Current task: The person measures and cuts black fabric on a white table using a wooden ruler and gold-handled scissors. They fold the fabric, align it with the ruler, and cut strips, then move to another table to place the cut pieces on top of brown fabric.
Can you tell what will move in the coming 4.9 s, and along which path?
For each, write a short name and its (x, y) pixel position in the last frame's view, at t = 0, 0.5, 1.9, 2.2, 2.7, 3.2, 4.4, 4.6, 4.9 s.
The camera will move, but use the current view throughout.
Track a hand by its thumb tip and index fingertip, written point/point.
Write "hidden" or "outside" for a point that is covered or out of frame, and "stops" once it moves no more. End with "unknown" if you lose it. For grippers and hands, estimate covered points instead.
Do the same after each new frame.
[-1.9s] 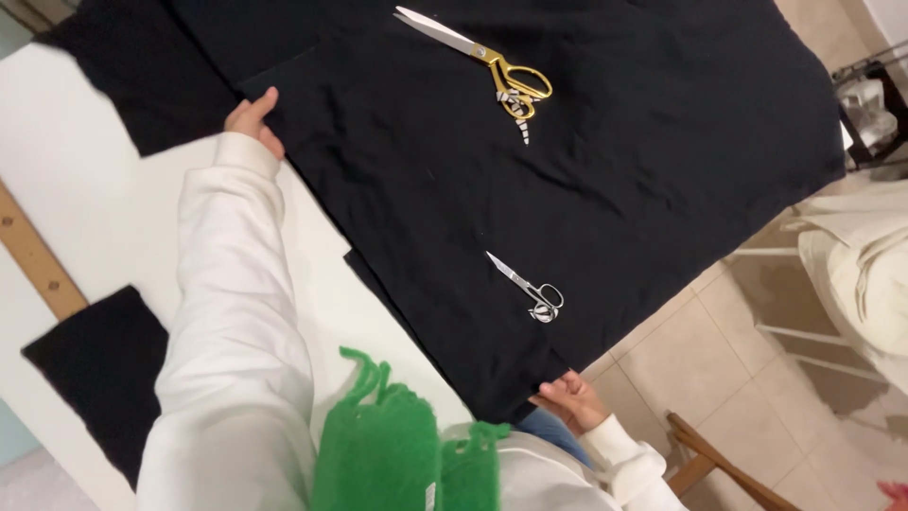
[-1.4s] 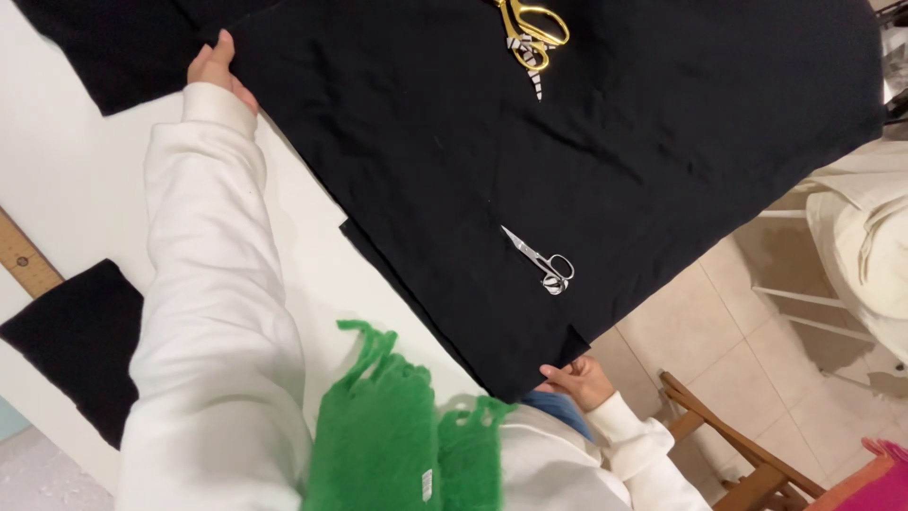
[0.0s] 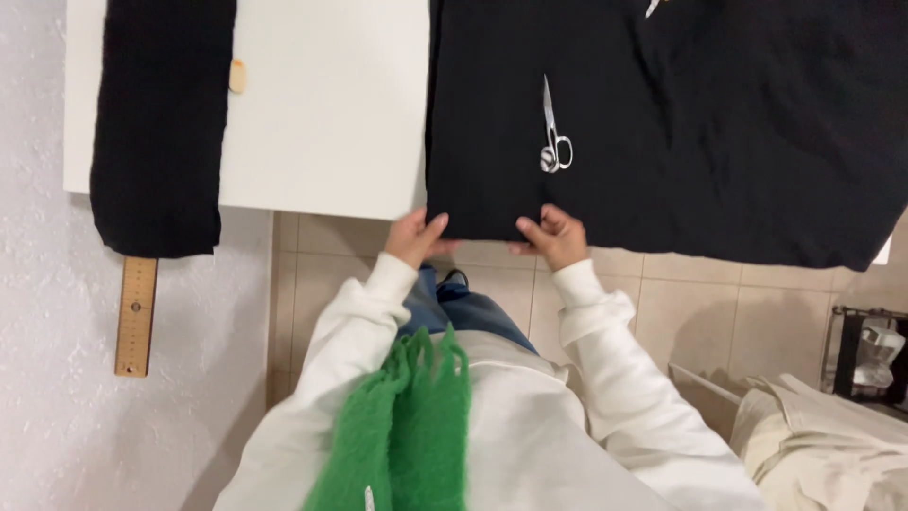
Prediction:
black fabric strip: (487, 99) (486, 106) (498, 111) (501, 110) (503, 105) (496, 108) (493, 111) (497, 106) (499, 104)
left hand: (443, 220)/(451, 211) (445, 240)/(453, 232) (450, 251)/(448, 247) (444, 259)/(432, 251) (463, 267)/(459, 265) (447, 250)/(449, 247) (456, 252)/(451, 254) (457, 253)/(454, 254) (457, 245)/(461, 251)
right hand: (522, 223)/(531, 227) (524, 240)/(526, 242) (537, 272)/(537, 276) (541, 255)/(547, 247) (522, 249)/(523, 242) (528, 246)/(527, 238) (537, 270)/(558, 254) (528, 259)/(535, 246) (530, 251)/(527, 256)

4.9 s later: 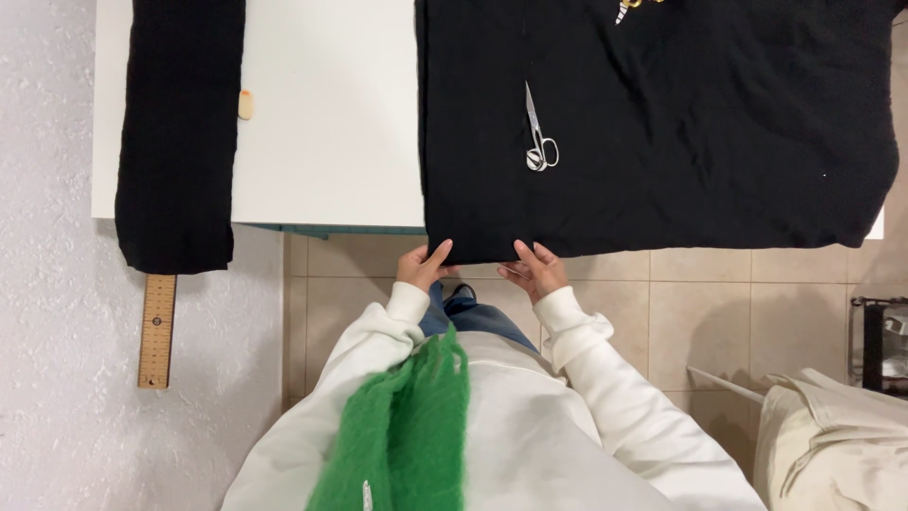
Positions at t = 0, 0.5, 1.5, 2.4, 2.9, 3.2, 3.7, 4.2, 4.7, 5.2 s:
black fabric strip: (477, 106) (476, 100) (481, 82) (454, 101) (457, 63) (455, 59) (457, 52) (457, 70) (461, 76) (462, 75)
left hand: (446, 243)/(451, 249) (448, 248)/(440, 263) (423, 252)/(411, 251) (476, 97)/(474, 53) (472, 86)/(474, 52) (468, 83)/(471, 48) (463, 57)/(463, 20) outside outside outside
right hand: (517, 244)/(515, 249) (524, 242)/(524, 250) (522, 264)/(533, 261) outside outside outside outside outside outside outside

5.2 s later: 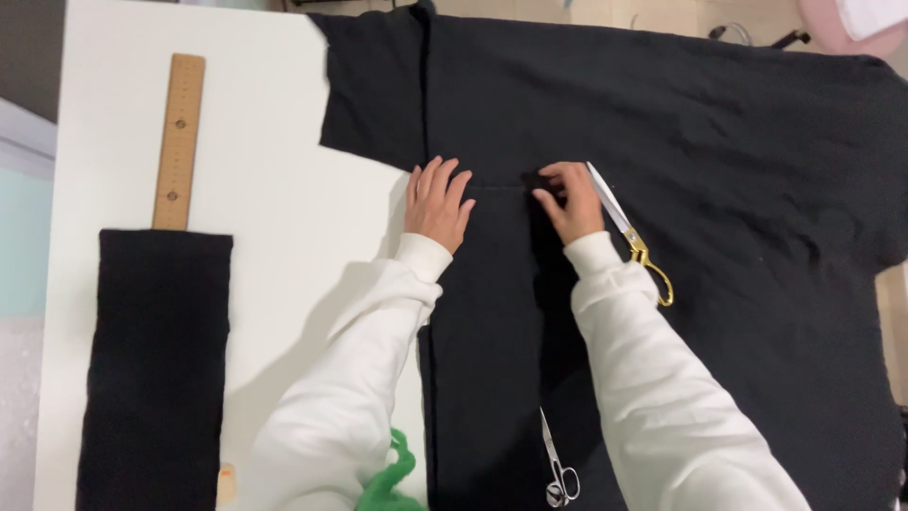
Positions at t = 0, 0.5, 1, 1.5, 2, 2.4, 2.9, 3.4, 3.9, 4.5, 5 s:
large black fabric: (681, 277) (631, 268) (631, 270) (638, 314) (676, 364) (694, 365) stops
black fabric strip: (485, 362) (474, 361) (474, 361) (474, 361) (474, 361) (474, 361) (474, 361) (474, 361) (474, 361) (492, 370) (498, 381)
small silver scissors: (555, 464) (555, 464) (555, 464) (555, 464) (555, 464) (555, 464) (555, 464) (563, 412) (605, 428) outside outside
left hand: (465, 200)/(462, 175) (479, 170)/(478, 137) (476, 151)/(474, 123) (512, 331)/(510, 283) outside outside outside outside outside outside outside
right hand: (538, 197)/(548, 179) (676, 254)/(689, 225) (654, 233)/(668, 202) (743, 345)/(756, 317) (756, 415)/(777, 389) outside outside (574, 427)/(570, 408) (600, 421)/(611, 400) outside/(581, 504) outside

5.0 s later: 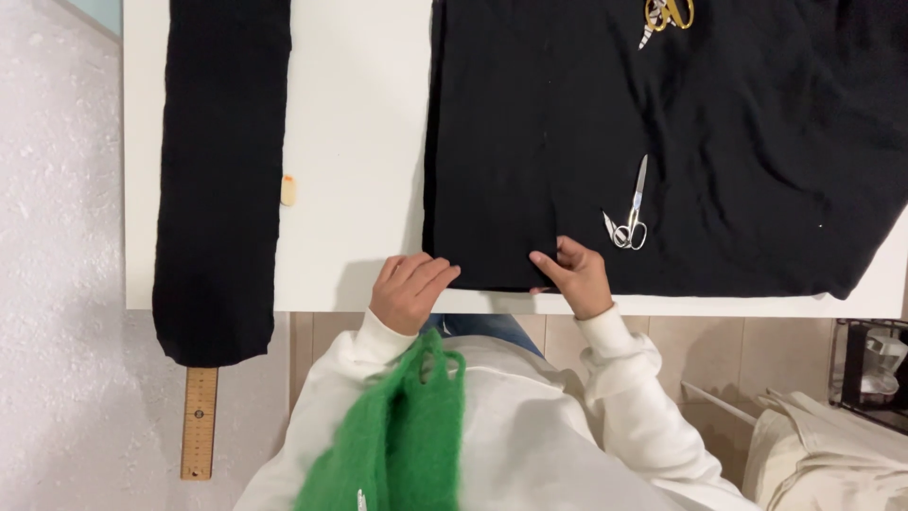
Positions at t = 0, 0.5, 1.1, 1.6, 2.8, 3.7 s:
black fabric strip: (492, 128) (488, 123) (488, 125) (488, 126) (474, 92) (474, 92)
gold-handled scissors: (667, 9) (667, 9) (667, 9) (667, 9) (667, 9) outside
left hand: (439, 279)/(451, 263) (436, 276)/(445, 265) (436, 287)/(445, 275) (434, 288)/(444, 276) (501, 298)/(521, 264) (483, 272)/(510, 249)
right hand: (532, 256)/(534, 256) (526, 257)/(530, 261) (521, 266)/(534, 277) (523, 270)/(532, 280) (569, 256)/(563, 262) (644, 29)/outside

